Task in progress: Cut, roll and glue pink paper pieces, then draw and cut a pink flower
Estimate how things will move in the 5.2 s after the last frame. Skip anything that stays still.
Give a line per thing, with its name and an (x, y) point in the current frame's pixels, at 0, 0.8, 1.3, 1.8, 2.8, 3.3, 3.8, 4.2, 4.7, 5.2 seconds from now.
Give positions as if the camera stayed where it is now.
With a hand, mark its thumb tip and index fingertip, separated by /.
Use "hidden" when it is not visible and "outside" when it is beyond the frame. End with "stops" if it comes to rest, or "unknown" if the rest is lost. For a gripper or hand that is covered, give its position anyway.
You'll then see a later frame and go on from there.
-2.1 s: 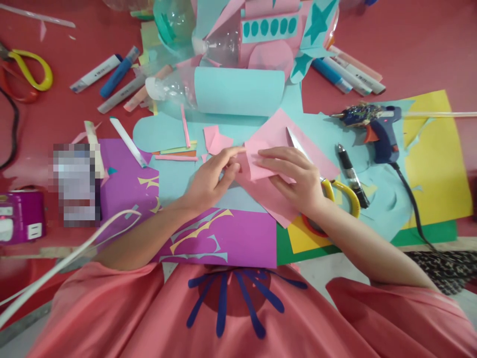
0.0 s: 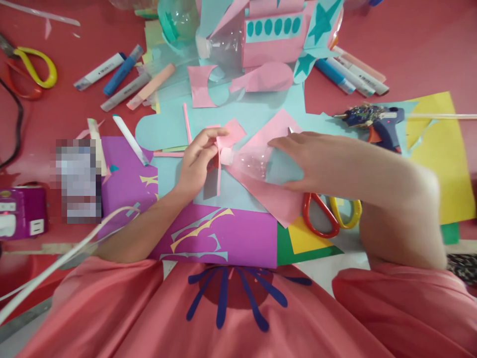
clear plastic bottle wrapped in light blue paper: (279, 164) (290, 159) (296, 147) (296, 151) (291, 161) (289, 165) (285, 164) (275, 163) (266, 161) (266, 162)
small pink paper rectangle: (222, 151) (223, 152) (232, 125) (230, 139) (227, 163) (221, 163) stops
left hand: (217, 143)/(230, 139) (221, 145)/(222, 138) (216, 149)/(234, 119) unknown
right hand: (283, 175)/(274, 158) (285, 174)/(277, 150) (293, 163)/(285, 135) (290, 165)/(282, 141) unknown

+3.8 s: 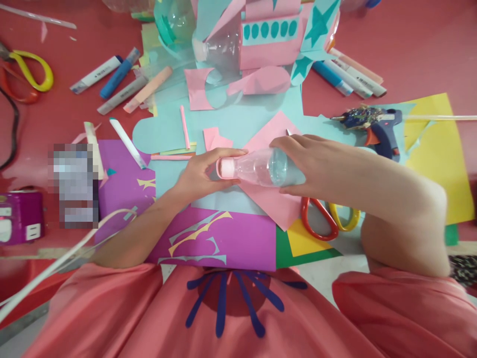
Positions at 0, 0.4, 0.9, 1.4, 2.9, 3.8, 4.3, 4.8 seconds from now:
clear plastic bottle wrapped in light blue paper: (283, 167) (272, 167) (264, 164) (264, 165) (268, 159) (278, 161) (281, 166) (282, 167)
small pink paper rectangle: (218, 168) (218, 168) (215, 165) (215, 167) (220, 156) (220, 159) (222, 163) (226, 168)
left hand: (243, 187)/(244, 155) (244, 184)/(243, 153) (241, 185)/(241, 151) (242, 183)/(241, 152) (220, 148)/(224, 145) (217, 149)/(222, 152) (222, 156)/(224, 160) (225, 165)/(226, 166)
right hand: (283, 178)/(272, 163) (251, 181)/(258, 155) (242, 180)/(253, 151) (242, 179)/(249, 150) (246, 169)/(253, 146) (252, 175)/(252, 148) (254, 179)/(251, 153) (256, 182)/(256, 160)

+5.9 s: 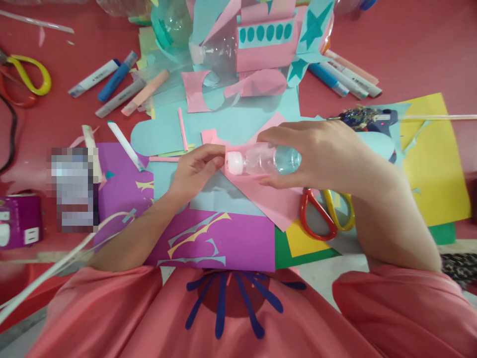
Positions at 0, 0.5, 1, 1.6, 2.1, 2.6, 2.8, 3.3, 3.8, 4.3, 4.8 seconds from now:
clear plastic bottle wrapped in light blue paper: (288, 159) (288, 159) (286, 161) (282, 161) (273, 160) (274, 159) (274, 159) (275, 159) (280, 160) stops
left hand: (225, 160)/(233, 159) (230, 156)/(226, 159) (228, 158)/(223, 161) (219, 157)/(220, 160) (232, 171)/(221, 170) (226, 168)/(223, 171) (224, 166)/(225, 170) (224, 166)/(223, 171) (236, 176)/(218, 171) (228, 166)/(219, 173) (230, 166)/(220, 173)

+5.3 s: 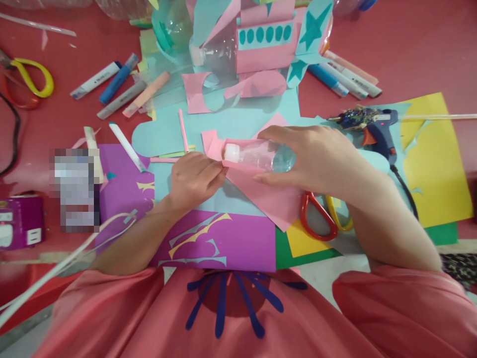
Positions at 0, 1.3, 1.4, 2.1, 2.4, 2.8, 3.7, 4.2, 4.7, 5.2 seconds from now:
clear plastic bottle wrapped in light blue paper: (282, 157) (270, 157) (270, 157) (269, 158) (266, 160) (259, 163) (263, 162) (266, 162) (264, 162) (254, 161)
left hand: (225, 165)/(220, 178) (228, 149)/(215, 165) (227, 149)/(215, 165) (229, 151)/(214, 164) (227, 155)/(215, 163) (220, 161)/(213, 164) (228, 154)/(213, 165) (229, 158)/(210, 173) (231, 158)/(212, 167) (228, 165)/(211, 146)
right hand: (260, 170)/(257, 144) (255, 162)/(255, 141) (256, 162)/(254, 140) (256, 163)/(254, 143) (257, 164)/(252, 144) (256, 168)/(246, 150) (247, 166)/(253, 150) (245, 168)/(256, 150) (251, 166)/(254, 149) (265, 157)/(247, 147)

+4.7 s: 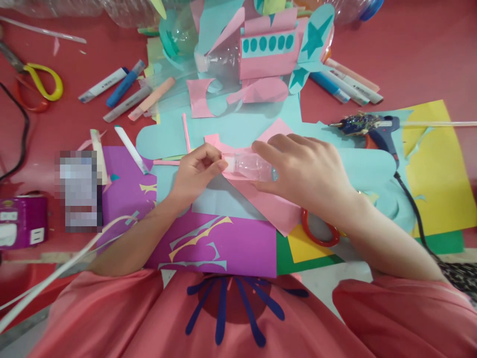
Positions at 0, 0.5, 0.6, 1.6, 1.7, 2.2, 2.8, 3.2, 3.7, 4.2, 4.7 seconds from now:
clear plastic bottle wrapped in light blue paper: (265, 167) (256, 166) (256, 166) (268, 167) (268, 167) (276, 156) (264, 86) (250, 103) stops
small pink paper rectangle: (228, 165) (228, 158) (228, 158) (226, 161) (226, 161) (206, 142) (221, 165) (234, 188) (238, 187) (235, 191) (242, 179)
black pen: (352, 189) (352, 189) (352, 189) (352, 189) (352, 189) (352, 189) (352, 189) (352, 189) (350, 176) (367, 202) (348, 195)
scissors with red and yellow handles: (316, 221) (316, 221) (316, 221) (316, 221) (316, 221) (316, 221) (316, 221) (316, 221) (316, 221) (316, 221) (329, 181)
left hand: (234, 162)/(214, 171) (230, 169)/(213, 150) (229, 168)/(216, 149) (232, 171)/(213, 156) (233, 168)/(217, 154) (202, 138)/(198, 139) (217, 158)/(207, 151) (229, 179)/(237, 160) (232, 177)/(237, 151) (235, 203)/(247, 184) (248, 192)/(245, 162)
right hand: (252, 171)/(256, 154) (267, 162)/(249, 151) (268, 161)/(248, 151) (250, 171)/(254, 152) (251, 172)/(255, 151) (258, 164)/(265, 139) (209, 109)/(201, 101) (252, 121)/(232, 124) (344, 177)/(345, 158) (325, 175)/(337, 171) (324, 188)/(333, 175)

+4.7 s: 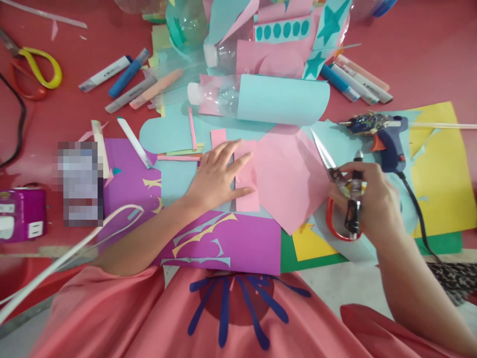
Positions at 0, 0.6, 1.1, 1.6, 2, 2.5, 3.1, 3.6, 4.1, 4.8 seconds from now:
small pink paper rectangle: (247, 176) (249, 181) (249, 180) (249, 169) stops
black pen: (356, 194) (354, 173) (336, 151) (340, 155) (323, 163) (312, 169) (317, 165) (311, 169) (303, 173) (299, 174)
scissors with red and yellow handles: (338, 179) (357, 179) stops
left hand: (253, 189)/(250, 158) (254, 197)/(258, 159) (249, 190)/(256, 174) (257, 215)/(254, 203) (259, 213)/(261, 194) stops
right hand: (330, 186)/(339, 174) (301, 159)/(285, 169) (280, 148)/(289, 161) (282, 150)/(292, 161) (270, 158)/(285, 171) (266, 163)/(280, 172) (270, 164)/(283, 173) (261, 162)/(274, 171) (256, 164)/(272, 173) (252, 168)/(266, 177)

